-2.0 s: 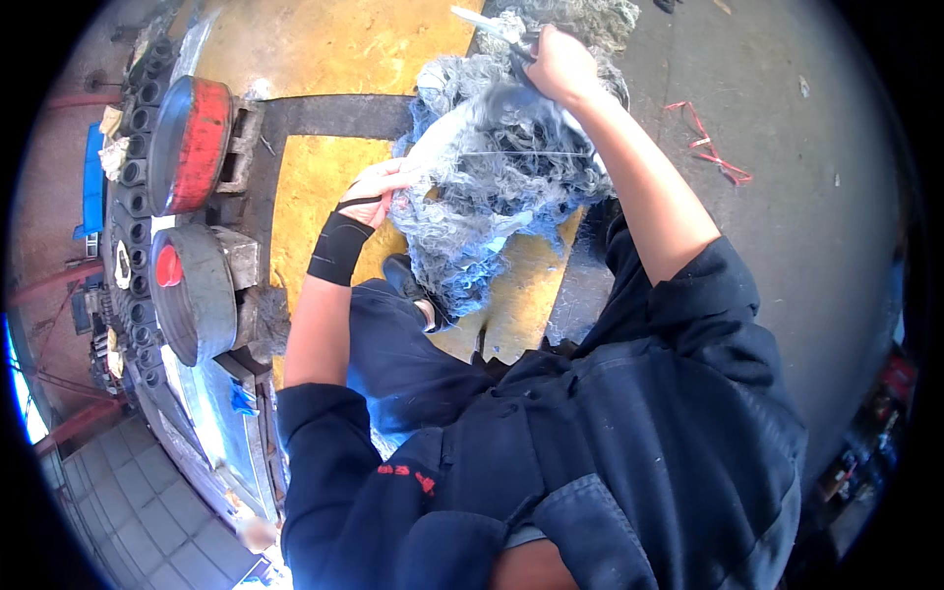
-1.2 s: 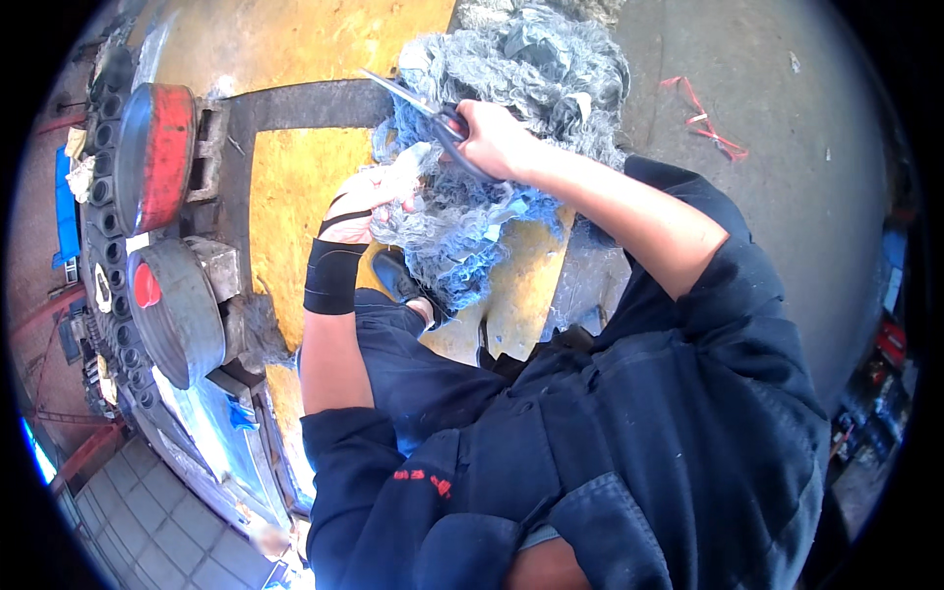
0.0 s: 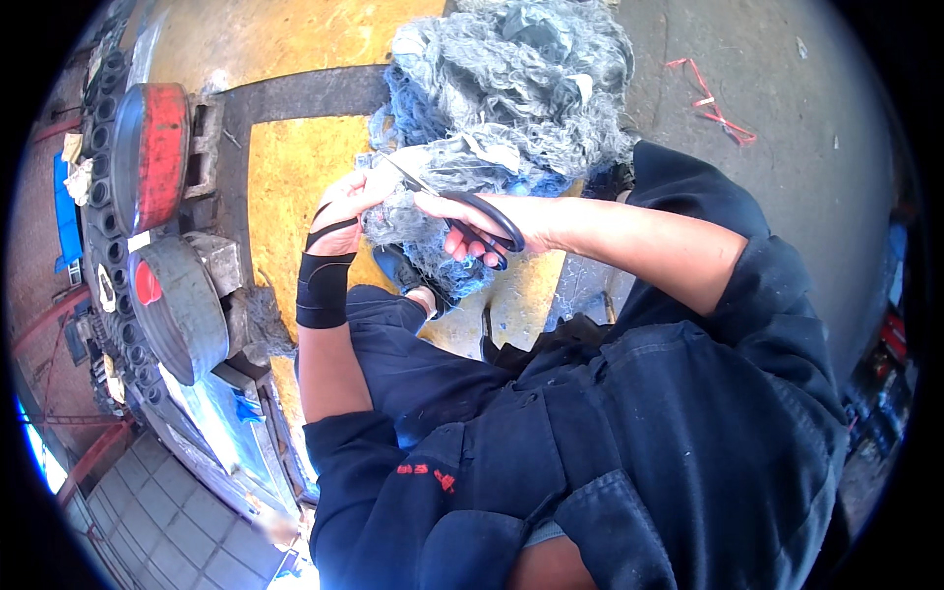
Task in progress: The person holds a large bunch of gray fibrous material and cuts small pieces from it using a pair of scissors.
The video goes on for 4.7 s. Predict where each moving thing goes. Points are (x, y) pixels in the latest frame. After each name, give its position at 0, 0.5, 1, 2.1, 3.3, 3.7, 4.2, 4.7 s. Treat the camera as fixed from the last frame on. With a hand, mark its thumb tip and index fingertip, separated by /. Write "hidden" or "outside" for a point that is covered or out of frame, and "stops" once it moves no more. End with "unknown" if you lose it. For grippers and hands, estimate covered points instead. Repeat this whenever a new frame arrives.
black-handled scissors: (450, 206) (446, 201) (445, 188) (409, 127) hidden hidden (515, 8) (486, 255)
large bunch of gray fibers: (499, 133) (494, 130) (495, 124) (502, 156) (522, 133) (514, 127) (488, 160) (513, 137)
left hand: (382, 187)/(392, 173) (388, 175)/(397, 147) (397, 180)/(413, 164) (400, 165)/(413, 148) (406, 178)/(396, 157) (490, 184)/(480, 174) (431, 225)/(431, 215) (396, 210)/(399, 209)
right hand: (422, 201)/(440, 238) (415, 198)/(465, 236) (418, 187)/(428, 226) (432, 178)/(444, 149) outside outside (511, 5)/(542, 7) (454, 251)/(479, 290)

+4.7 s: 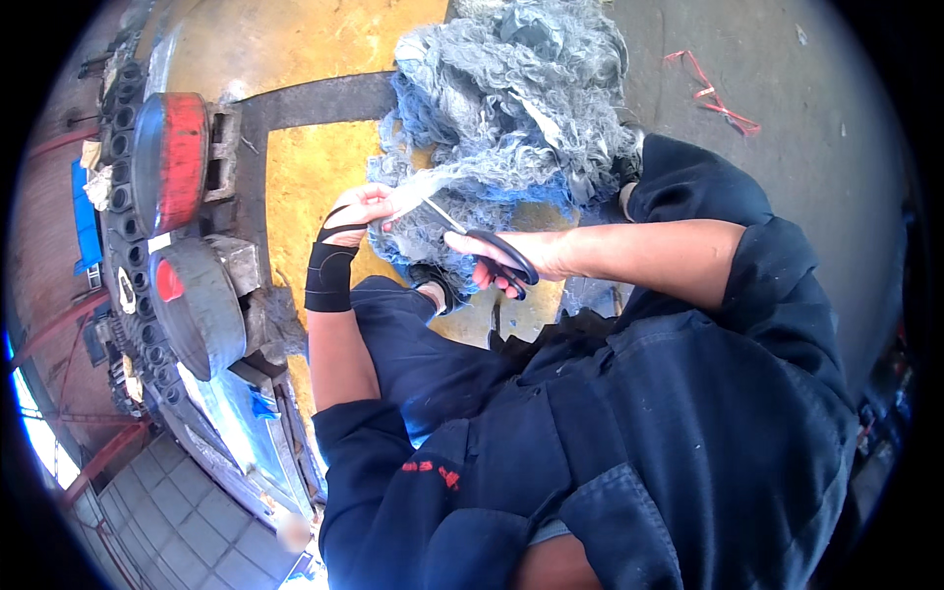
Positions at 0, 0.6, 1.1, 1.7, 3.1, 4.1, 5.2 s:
black-handled scissors: (479, 240) (454, 206) (455, 205) (456, 194) (433, 133) outside (418, 50)
large bunch of gray fibers: (504, 130) (500, 119) (496, 117) (499, 121) (502, 124) (493, 138) (520, 165)
small strip of gray fibers: hidden hidden hidden hidden (417, 168) (262, 406) hidden
left hand: (396, 203)/(400, 202) (403, 183)/(407, 183) (407, 178)/(417, 142) (402, 167)/(411, 165) (409, 154)/(419, 146) (191, 477)/(194, 467) (465, 101)/(459, 87)
right hand: (447, 236)/(475, 276) (427, 199)/(455, 241) (429, 192)/(455, 250) (432, 180)/(473, 230) (449, 169)/(465, 155) outside (437, 86)/(443, 74)

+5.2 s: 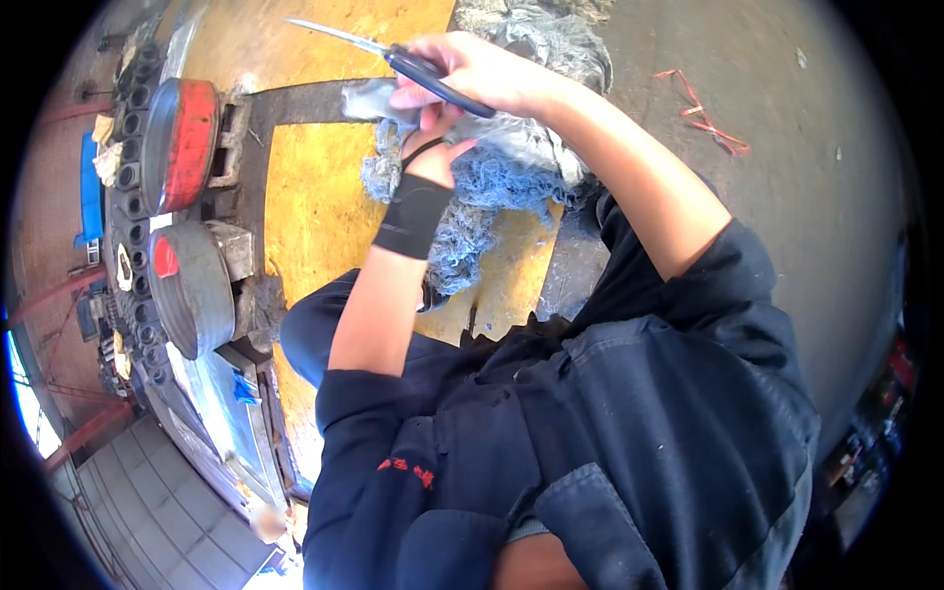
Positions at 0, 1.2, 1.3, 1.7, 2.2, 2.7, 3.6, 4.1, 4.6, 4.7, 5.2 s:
black-handled scissors: (398, 59) outside outside outside (412, 16) (369, 68) (353, 96) (415, 17) (428, 51) (427, 39) (411, 109)
large bunch of gray fibers: (487, 165) (440, 139) (443, 138) (451, 129) (477, 147) (508, 148) (418, 163) (434, 155) (424, 167) (432, 166) (428, 173)
left hand: (444, 106)/(442, 94) (209, 207)/(185, 189) (204, 210)/(182, 191) (218, 217)/(210, 213) (348, 181)/(330, 173) (468, 135)/(463, 131) (190, 163)/(201, 143) (228, 158)/(242, 151) (199, 163)/(208, 163) (203, 167)/(206, 170) (189, 162)/(193, 160)
right hand: (411, 90)/(419, 80) (458, 1)/outside outside outside (417, 42)/(431, 32) (392, 91)/(399, 83) (365, 138)/(368, 102) (405, 67)/(406, 65) (441, 91)/(449, 77) (434, 94)/(431, 82) (430, 150)/(433, 109)

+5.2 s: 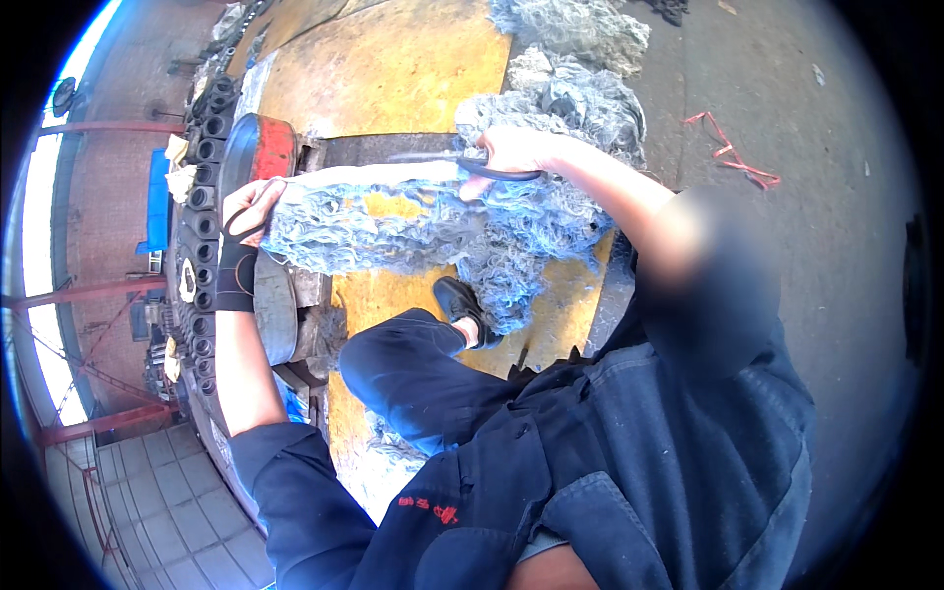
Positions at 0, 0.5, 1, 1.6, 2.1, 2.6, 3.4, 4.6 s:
black-handled scissors: (465, 161) (470, 142) (437, 162) (446, 140) (539, 50) (544, 60) (569, 23) hidden
large bunch of gray fibers: (479, 214) (473, 211) (463, 202) (454, 201) (453, 204) (454, 204) (476, 199) (533, 166)
left hand: (280, 187)/(283, 186) (255, 169)/(279, 159) (219, 169)/(253, 145) (239, 174)/(280, 149) (258, 191)/(269, 197) (265, 194)/(270, 195) (347, 200)/(355, 198) (540, 174)/(531, 156)
right hand: (480, 194)/(483, 161) (470, 170)/(489, 148) (430, 191)/(437, 182) (449, 165)/(472, 148) (529, 71)/(540, 63) (553, 86)/(561, 67) (551, 38)/(580, 35) outside

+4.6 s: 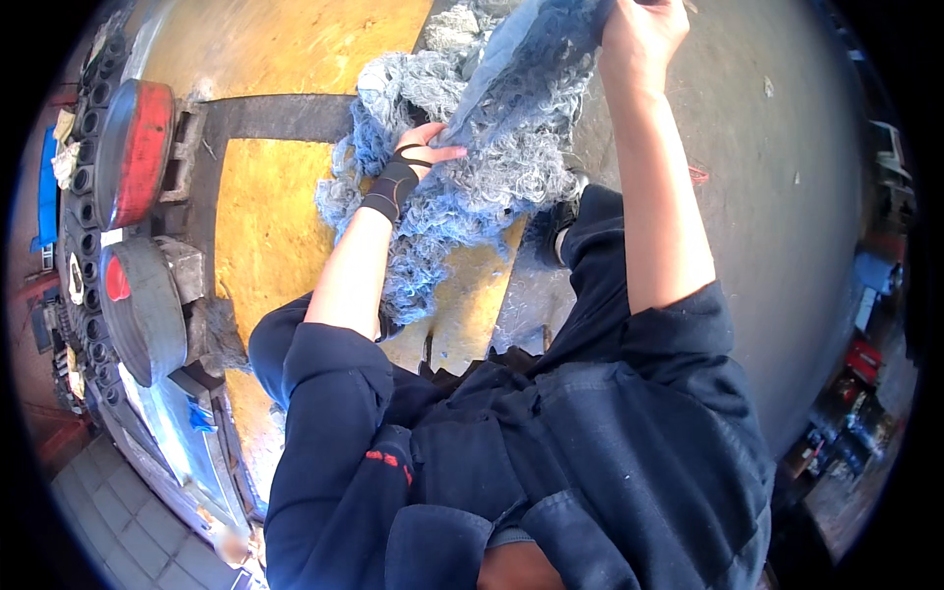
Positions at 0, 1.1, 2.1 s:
black-handled scissors: hidden (456, 27) (401, 233)
large bunch of gray fibers: (465, 155) (399, 179) (442, 155)
left hand: (462, 155)/(450, 131) (60, 180)/(69, 168) (320, 192)/(336, 190)
right hand: outside outside (371, 233)/(418, 273)

